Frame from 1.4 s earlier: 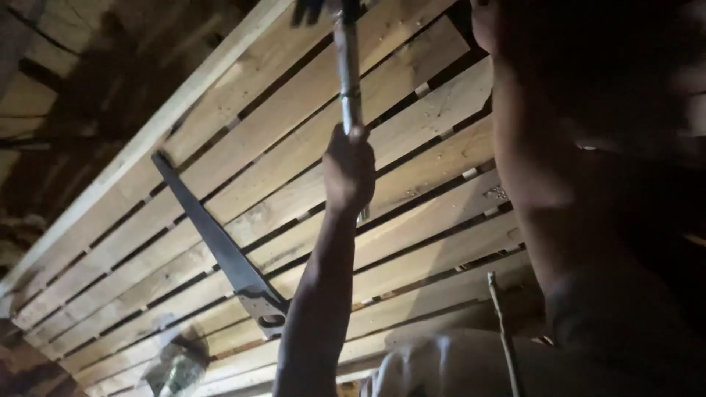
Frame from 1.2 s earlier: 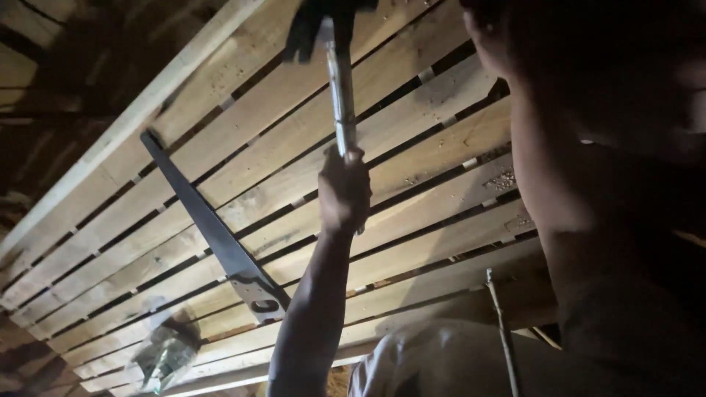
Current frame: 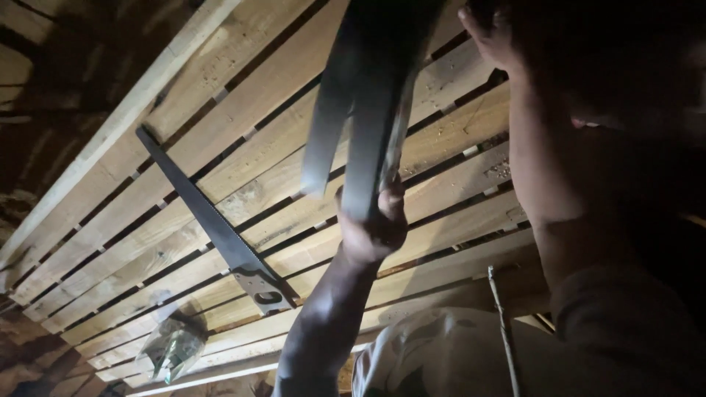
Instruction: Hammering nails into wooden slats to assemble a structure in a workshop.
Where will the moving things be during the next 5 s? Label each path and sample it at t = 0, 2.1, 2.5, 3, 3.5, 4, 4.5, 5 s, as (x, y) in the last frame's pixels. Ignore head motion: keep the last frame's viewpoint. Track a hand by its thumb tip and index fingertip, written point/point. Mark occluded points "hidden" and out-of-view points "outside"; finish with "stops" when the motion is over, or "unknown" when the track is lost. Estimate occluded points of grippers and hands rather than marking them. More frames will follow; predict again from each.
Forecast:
claw hammer with metal handle: (392, 110) (374, 181) (370, 205) (375, 212) (419, 198) (451, 174) (386, 231) (390, 236)
left hand: (390, 185)/(388, 167) (376, 235)/(383, 238) (374, 256)/(377, 258) (379, 261)/(386, 263) (411, 246)/(407, 251) (442, 222)/(427, 232) (384, 279)/(391, 280) (391, 285)/(392, 285)
right hand: (464, 12)/(488, 41) (551, 65)/(564, 97) (542, 103)/(543, 95) (539, 98)/(539, 105) (538, 101)/(538, 112) (534, 98)/(536, 97) (552, 158)/(552, 173) (546, 157)/(543, 165)

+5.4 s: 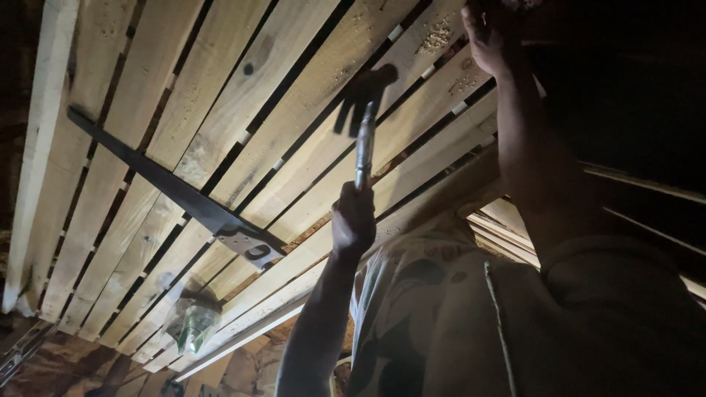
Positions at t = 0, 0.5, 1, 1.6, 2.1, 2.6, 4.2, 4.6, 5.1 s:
claw hammer with metal handle: (365, 141) (394, 105) (346, 156) (372, 163) (426, 147) (388, 162) (450, 174) (455, 162) (388, 180)
left hand: (369, 188)/(366, 191) (392, 157)/(391, 169) (360, 205)/(360, 212) (381, 208)/(377, 215) (415, 195)/(400, 192) (383, 210)/(377, 209) (420, 213)/(411, 202) (425, 217)/(409, 219) (407, 200)/(401, 203)
right hand: (470, 9)/(467, 15) (470, 18)/(472, 21) (492, 47)/(498, 47) unknown

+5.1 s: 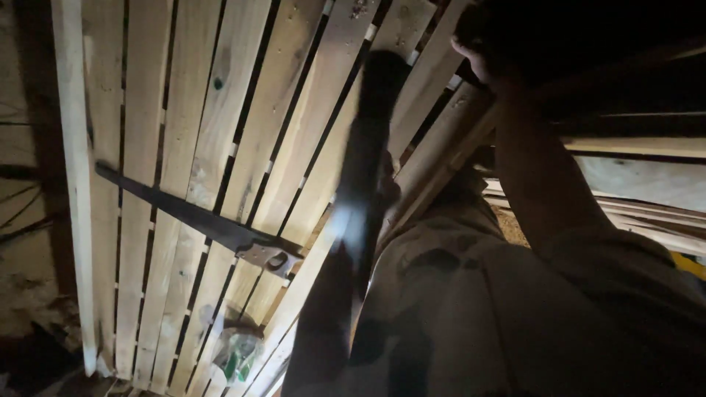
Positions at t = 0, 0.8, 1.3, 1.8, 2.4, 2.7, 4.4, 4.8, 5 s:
claw hammer with metal handle: (366, 149) (344, 65) (338, 29) (312, 44) (254, 1) (296, 50) outside outside outside
left hand: (390, 163)/(386, 168) (358, 121)/(356, 131) (350, 86)/(355, 99) (329, 100)/(332, 118) (286, 60)/(293, 73) (313, 91)/(312, 99) (216, 2)/(224, 14) (202, 7)/(201, 8) (240, 32)/(252, 46)
right hand: (454, 38)/(472, 21) (453, 34)/(467, 11) (461, 39)/(479, 20) (503, 3)/outside outside (373, 7)/(366, 3) outside outside outside

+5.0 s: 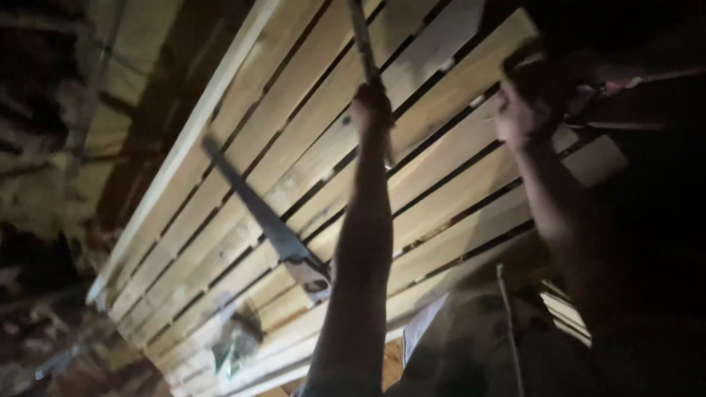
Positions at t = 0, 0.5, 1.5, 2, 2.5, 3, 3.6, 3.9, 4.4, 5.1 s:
claw hammer with metal handle: (362, 42) (365, 286) outside outside outside outside outside outside (206, 382) (231, 360)
clear plastic bag of nails with green packaging: (235, 343) (235, 343) (235, 343) (235, 343) (176, 354) (173, 339) stops
left hand: (379, 81)/(381, 93) (355, 320)/(345, 311) outside outside outside outside outside outside outside (232, 383)/(236, 378)

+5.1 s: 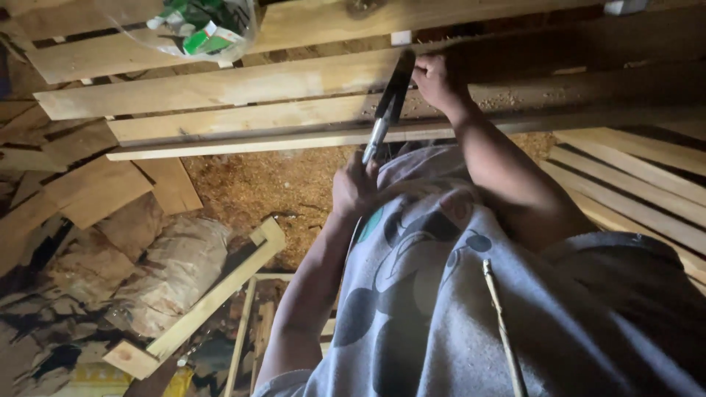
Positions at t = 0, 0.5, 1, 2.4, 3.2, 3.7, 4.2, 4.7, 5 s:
claw hammer with metal handle: (383, 119) (344, 111) (333, 105) (386, 65) (336, 53) outside (388, 2) (391, 12) (352, 35)
left hand: (375, 161)/(367, 158) (344, 159)/(344, 166) (338, 155)/(346, 160) (377, 106)/(368, 111) (341, 95)/(345, 116) (372, 42)/(365, 66) (378, 50)/(368, 65) (381, 61)/(371, 74) (351, 84)/(338, 90)
right hand: (409, 69)/(409, 79) (442, 71)/(436, 72) (432, 6)/(434, 5) outside outside outside outside outside outside

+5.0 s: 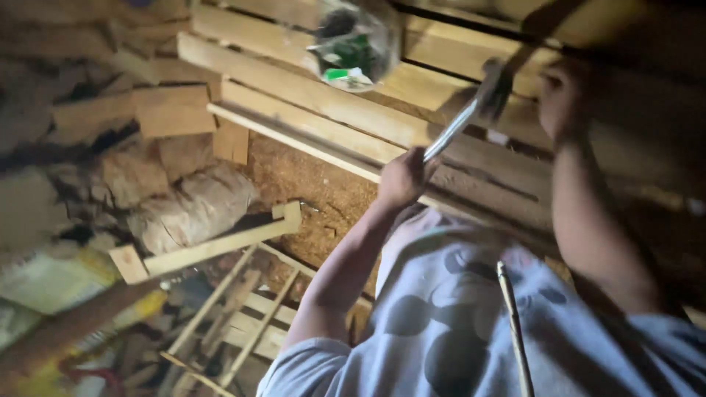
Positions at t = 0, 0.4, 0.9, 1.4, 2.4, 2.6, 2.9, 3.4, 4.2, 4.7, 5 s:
claw hammer with metal handle: (457, 124) (370, 137) (343, 135) stops
clear plastic bag of nails with green packaging: (351, 44) (351, 44) (352, 52) (344, 35) (361, 50) (360, 50) (356, 52) (353, 54) (333, 41) (300, 31) (300, 31)
handful of small nails: hidden hidden hidden hidden hidden hidden hidden hidden (325, 22) (289, 12) (300, 18)
left hand: (438, 163)/(424, 159) (342, 150)/(341, 145) (334, 39)/(338, 14) (305, 61)/(314, 56) (371, 34)/(370, 39) (371, 31)/(372, 34) (369, 31)/(373, 29) (371, 42)/(382, 35) (321, 27)/(324, 33) (295, 25)/(298, 33) (306, 32)/(310, 44)
right hand: (545, 79)/(543, 73) (459, 42)/(466, 27) (379, 65)/(388, 42) (333, 96)/(329, 21) (330, 97)/(335, 85) (332, 100)/(337, 89) (332, 102)/(343, 96) (326, 98)/(342, 93) (329, 55)/(332, 44) (326, 14)/outside (311, 15)/(293, 8)

